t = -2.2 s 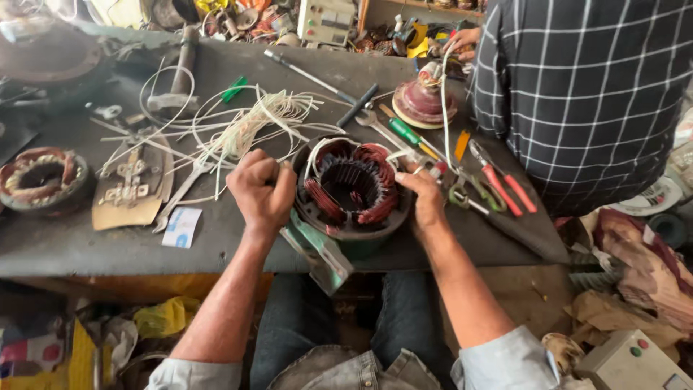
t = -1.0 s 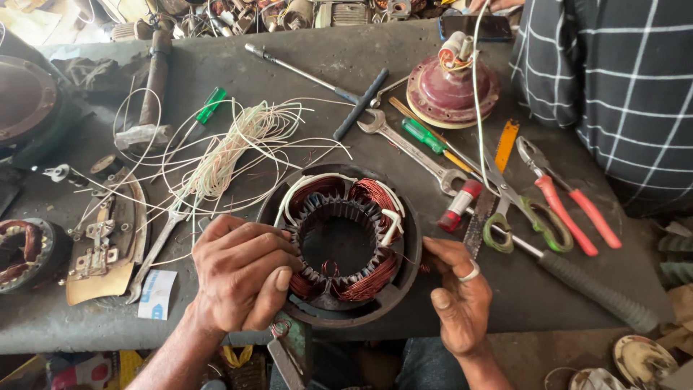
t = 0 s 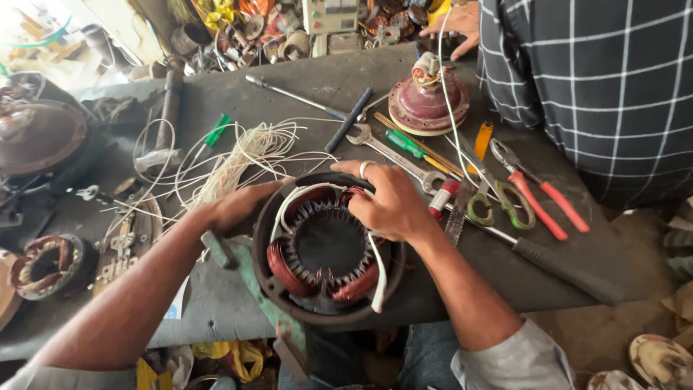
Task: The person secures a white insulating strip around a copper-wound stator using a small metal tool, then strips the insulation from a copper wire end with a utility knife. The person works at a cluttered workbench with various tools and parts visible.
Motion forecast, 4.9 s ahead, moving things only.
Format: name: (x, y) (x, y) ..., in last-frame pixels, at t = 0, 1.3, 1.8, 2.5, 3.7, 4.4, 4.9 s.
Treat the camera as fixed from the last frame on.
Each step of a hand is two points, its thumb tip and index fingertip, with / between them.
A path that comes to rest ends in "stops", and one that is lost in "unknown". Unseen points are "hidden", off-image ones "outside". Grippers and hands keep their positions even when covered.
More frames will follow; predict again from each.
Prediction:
copper-wound stator in green housing: (329, 247) (332, 253) (327, 251) (321, 258) (324, 241) stops
left hand: (293, 185)/(306, 190) (342, 207)/(359, 178) (300, 154)/(292, 157) (337, 303)/(343, 297) (291, 380)/(255, 349) (262, 327)/(267, 308) (294, 302)/(291, 282)
right hand: (356, 197)/(337, 167) (373, 207)/(345, 172) (357, 202)/(336, 170) (361, 234)/(363, 209) (366, 172)/(360, 165) outside (356, 336)/(349, 318)

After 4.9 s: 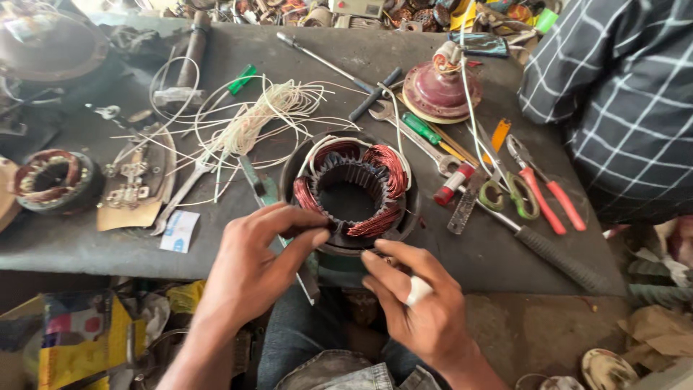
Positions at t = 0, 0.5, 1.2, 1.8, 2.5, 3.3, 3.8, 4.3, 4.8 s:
left hand: (325, 235)/(322, 218) (357, 252)/(346, 246) (329, 266)/(330, 240) (343, 264)/(341, 250) (347, 261)/(344, 253) (343, 260)/(340, 242) (332, 251)/(344, 227) (345, 270)/(348, 251) (321, 249)/(343, 251)
right hand: (371, 279)/(371, 259) (370, 292)/(369, 276) (354, 261)/(353, 242) (370, 268)/(375, 250) (379, 259)/(387, 254) (512, 299)/(513, 289) (425, 381)/(447, 373) (374, 277)/(371, 262) (417, 277)/(422, 281)

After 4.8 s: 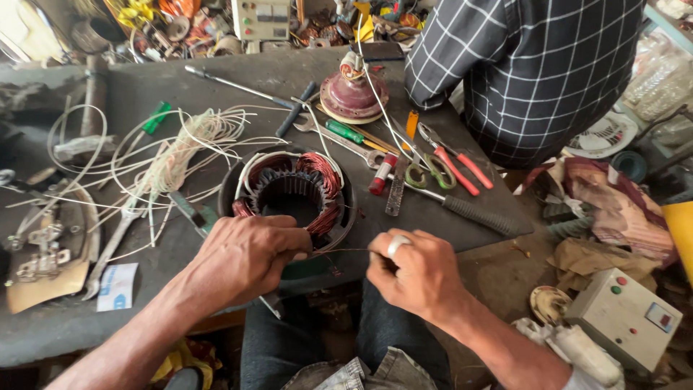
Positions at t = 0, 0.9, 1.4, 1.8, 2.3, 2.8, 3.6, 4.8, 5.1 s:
left hand: (284, 253)/(304, 249) (294, 247)/(301, 241) (293, 247)/(307, 239) (298, 245)/(311, 240) (314, 246)/(314, 232) (361, 208)/(363, 197) (364, 203)/(361, 196) (359, 195)/(361, 185) (360, 197)/(366, 185)
right hand: (374, 254)/(379, 256) (316, 252)/(311, 234) (375, 241)/(375, 236) (447, 243)/(445, 237) (431, 227)/(420, 218) (370, 219)/(369, 204) (376, 212)/(380, 200) (368, 200)/(375, 190) (396, 199)/(402, 195)

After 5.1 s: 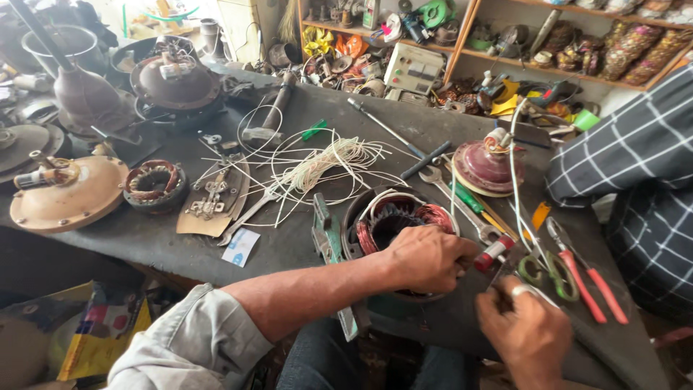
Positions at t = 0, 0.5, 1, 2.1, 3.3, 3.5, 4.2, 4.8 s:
left hand: (458, 271)/(469, 263) (459, 273)/(466, 262) (452, 268)/(455, 258) (455, 267)/(456, 252) (403, 288)/(435, 263) (414, 298)/(456, 275) (428, 296)/(430, 274) (423, 284)/(428, 273)
right hand: (493, 290)/(502, 289) (568, 288)/(579, 279) (466, 272)/(469, 263) (514, 339)/(535, 308) (468, 284)/(457, 277) (472, 294)/(469, 288) (466, 302)/(465, 278) (495, 283)/(493, 280)

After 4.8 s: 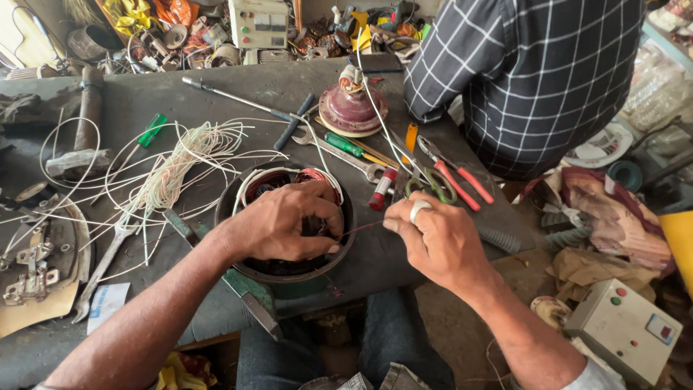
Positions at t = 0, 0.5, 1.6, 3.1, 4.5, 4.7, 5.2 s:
red-handled pliers: (452, 171) (452, 171) (450, 167) (366, 279) (366, 283) (367, 282) (373, 281)
left hand: (332, 250)/(333, 236) (333, 250)/(334, 235) (343, 239)/(354, 230) (338, 244)/(344, 205) (380, 244)/(388, 229) (377, 244)/(386, 227) (390, 206)/(395, 199)
right hand: (392, 219)/(389, 216) (358, 245)/(355, 237) (448, 176)/(457, 166) (358, 317)/(360, 287) (347, 311)/(355, 291) (348, 310)/(358, 290) (366, 308)/(366, 287)

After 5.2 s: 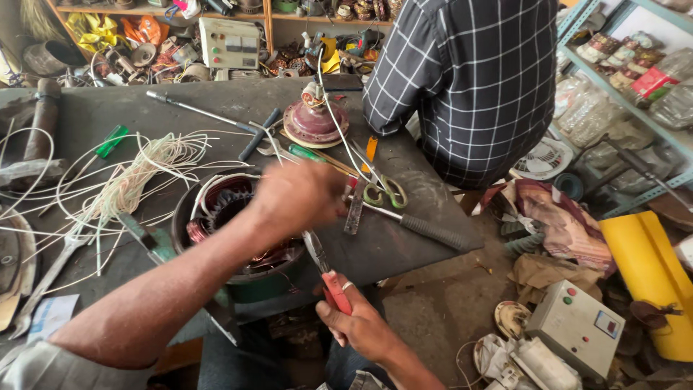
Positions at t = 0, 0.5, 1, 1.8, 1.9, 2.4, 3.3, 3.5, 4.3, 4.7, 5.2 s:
red-handled pliers: (328, 278) (406, 182) stops
orange-ended knife blade: (362, 185) (362, 185) (362, 185) (362, 185) (362, 185) (362, 185) (362, 185) (362, 185) (398, 205) (424, 253) (372, 244)
left hand: (339, 204)/(344, 198) (308, 188)/(308, 177) (332, 253)/(339, 231) (324, 232)/(327, 220) (331, 233)/(336, 221) (334, 256)/(342, 249) (271, 209)/(265, 169) (214, 263)/(198, 229) (222, 293)/(211, 275) (284, 268)/(284, 254) (281, 277)/(282, 266)
right hand: (323, 306)/(324, 288) (424, 187)/(435, 154) (345, 266)/(347, 250) (376, 285)/(378, 273) (371, 259)/(375, 239) (353, 260)/(357, 269) (333, 154)/(331, 149) (359, 130)/(351, 119) (379, 192)/(374, 198) (368, 262)/(380, 240) (308, 269)/(311, 246)

